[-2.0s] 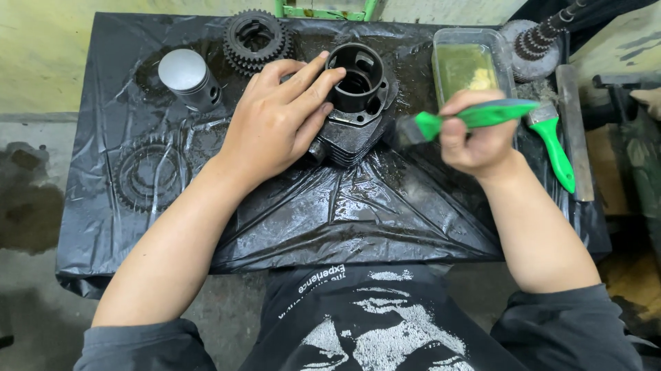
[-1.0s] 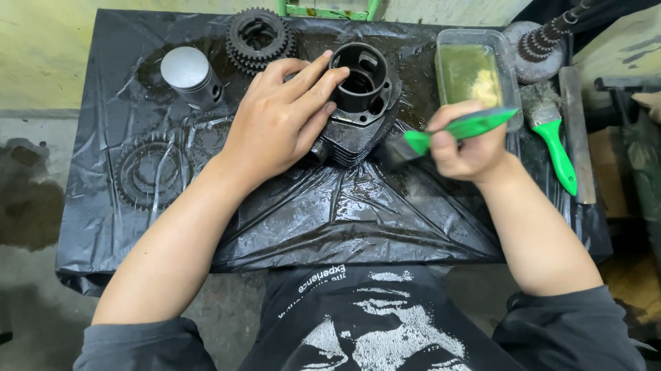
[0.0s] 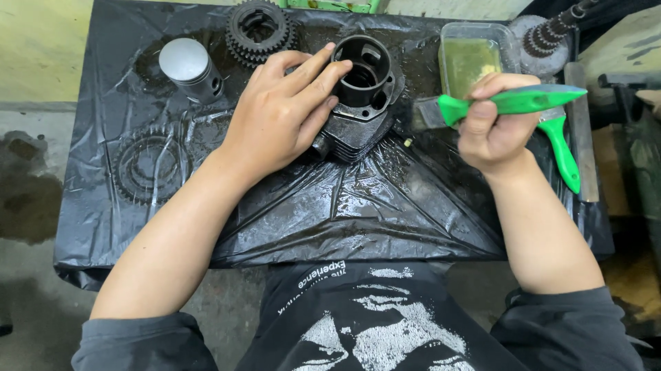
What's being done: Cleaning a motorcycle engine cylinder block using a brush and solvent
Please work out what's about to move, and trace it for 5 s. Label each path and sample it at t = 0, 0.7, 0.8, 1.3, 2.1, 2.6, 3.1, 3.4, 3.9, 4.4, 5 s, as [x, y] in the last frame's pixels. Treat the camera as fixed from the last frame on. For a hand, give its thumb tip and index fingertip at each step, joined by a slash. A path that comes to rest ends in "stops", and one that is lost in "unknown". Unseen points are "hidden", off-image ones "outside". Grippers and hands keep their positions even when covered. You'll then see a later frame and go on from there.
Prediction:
green-handled paintbrush: [490, 105] [492, 103] [486, 113] [440, 120] [457, 120] [496, 115] [472, 117] [477, 125] [445, 156] [442, 155] [552, 51]
right hand: [481, 105]/[482, 92] [484, 103]/[482, 84] [477, 113]/[475, 101] [431, 124]/[429, 111] [442, 126]/[438, 115] [489, 110]/[491, 96] [461, 112]/[454, 111] [462, 124]/[472, 110] [420, 159]/[434, 149] [419, 156]/[429, 146] [556, 56]/[565, 35]

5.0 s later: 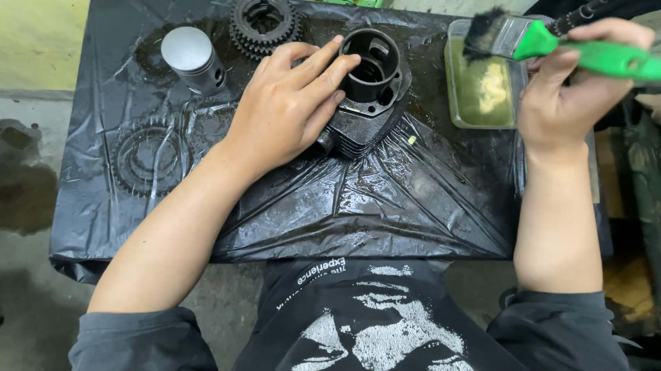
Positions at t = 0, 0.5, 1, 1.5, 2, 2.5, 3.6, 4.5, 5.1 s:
green-handled paintbrush: [566, 49] [522, 49] [530, 52] [475, 116] [471, 114] [472, 111] [448, 132] [430, 146] [439, 152]
right hand: [571, 54]/[579, 34] [518, 35]/[529, 40] [528, 40]/[529, 46] [465, 113]/[461, 110] [463, 116]/[457, 103] [466, 118]/[456, 98] [433, 133]/[440, 122] [417, 152]/[427, 136] [422, 170]/[428, 145]

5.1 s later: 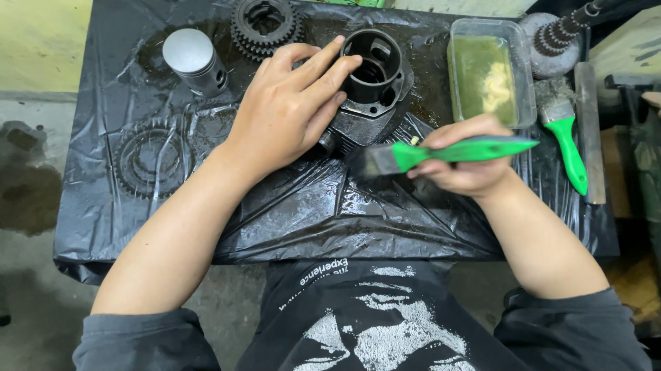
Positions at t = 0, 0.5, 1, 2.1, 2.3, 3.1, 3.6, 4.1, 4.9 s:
green-handled paintbrush: [442, 155] [428, 161] [519, 96] [524, 91] [497, 105] [512, 94] [522, 95] [541, 94] [485, 113]
right hand: [425, 172]/[431, 148] [411, 167]/[423, 153] [530, 91]/[512, 81] [524, 92]/[511, 73] [495, 98]/[478, 99] [502, 98]/[494, 71] [526, 107]/[514, 75] [558, 97]/[533, 74] [470, 116]/[466, 99]

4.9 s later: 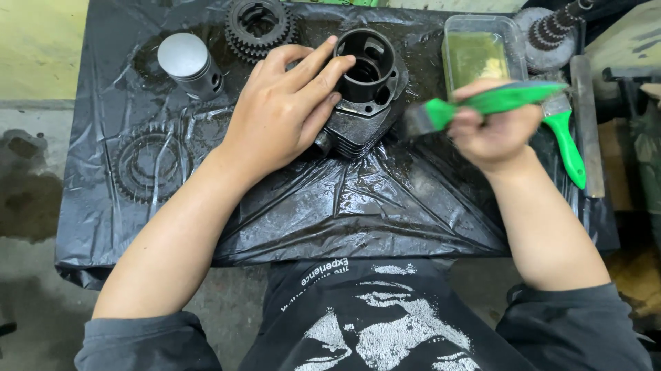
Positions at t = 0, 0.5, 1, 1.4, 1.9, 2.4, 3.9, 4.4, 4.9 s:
green-handled paintbrush: [478, 106] [488, 112] [457, 112] [495, 111] [502, 110] [507, 112] [501, 108] stops
right hand: [463, 110]/[459, 93] [474, 120]/[476, 97] [451, 114]/[435, 107] [496, 116]/[475, 101] [497, 113]/[487, 95] [496, 116]/[498, 95] [484, 103]/[499, 91] [491, 107]/[503, 87] [488, 103]/[502, 87]

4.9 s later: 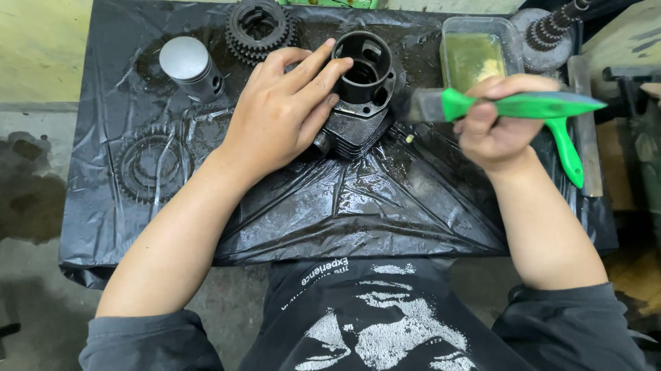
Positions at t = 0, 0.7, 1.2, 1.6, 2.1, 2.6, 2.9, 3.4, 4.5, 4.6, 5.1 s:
green-handled paintbrush: [497, 105] [458, 117] [455, 120] [465, 111] [451, 123] [432, 151] [470, 132] [479, 125] [442, 152] [423, 157] [440, 134]
right hand: [483, 104]/[497, 89] [440, 117]/[445, 104] [436, 122]/[444, 107] [445, 106]/[450, 102] [431, 131]/[442, 109] [413, 167]/[427, 142] [445, 136]/[455, 126] [453, 124]/[473, 112] [417, 157]/[428, 146] [401, 165]/[417, 148] [417, 135]/[427, 125]

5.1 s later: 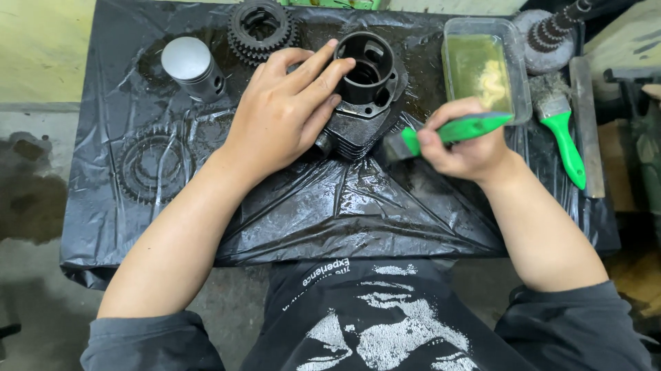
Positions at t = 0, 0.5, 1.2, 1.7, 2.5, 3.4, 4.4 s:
green-handled paintbrush: [442, 135] [446, 124] [489, 97] [497, 91] [474, 111] [445, 130] [459, 123]
right hand: [419, 137]/[429, 126] [428, 120]/[434, 106] [475, 84]/[487, 76] [487, 80]/[498, 65] [456, 101]/[463, 87] [424, 131]/[435, 119] [437, 119]/[442, 111]

